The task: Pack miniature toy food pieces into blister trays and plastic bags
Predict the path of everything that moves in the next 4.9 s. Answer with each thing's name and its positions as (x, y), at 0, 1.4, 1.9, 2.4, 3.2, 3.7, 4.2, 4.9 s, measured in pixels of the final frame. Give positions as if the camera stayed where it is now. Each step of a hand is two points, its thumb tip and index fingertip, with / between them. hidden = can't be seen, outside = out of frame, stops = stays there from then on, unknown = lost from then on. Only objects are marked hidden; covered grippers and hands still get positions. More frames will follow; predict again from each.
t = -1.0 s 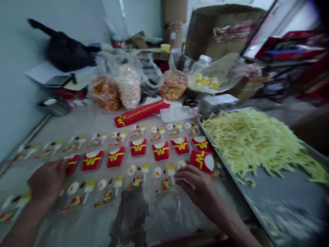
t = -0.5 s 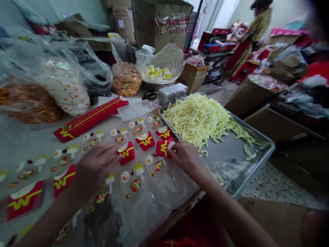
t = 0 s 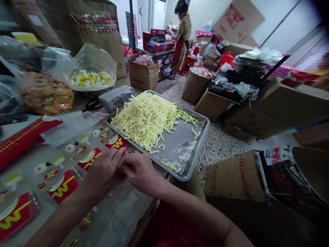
red paper fry carton: (123, 162) (127, 161) (131, 156) (134, 151) (162, 143) (177, 137) (171, 126) (173, 130)
small bunch of yellow toy fries: hidden hidden hidden hidden (177, 137) (178, 133) (172, 124) (173, 127)
right hand: (123, 166)/(125, 172) (126, 169)/(129, 168) (182, 119)/(179, 121) (188, 129)/(185, 126) (180, 138)/(178, 140) (180, 129)/(181, 130) (176, 126)/(169, 127) (175, 127)/(174, 128)

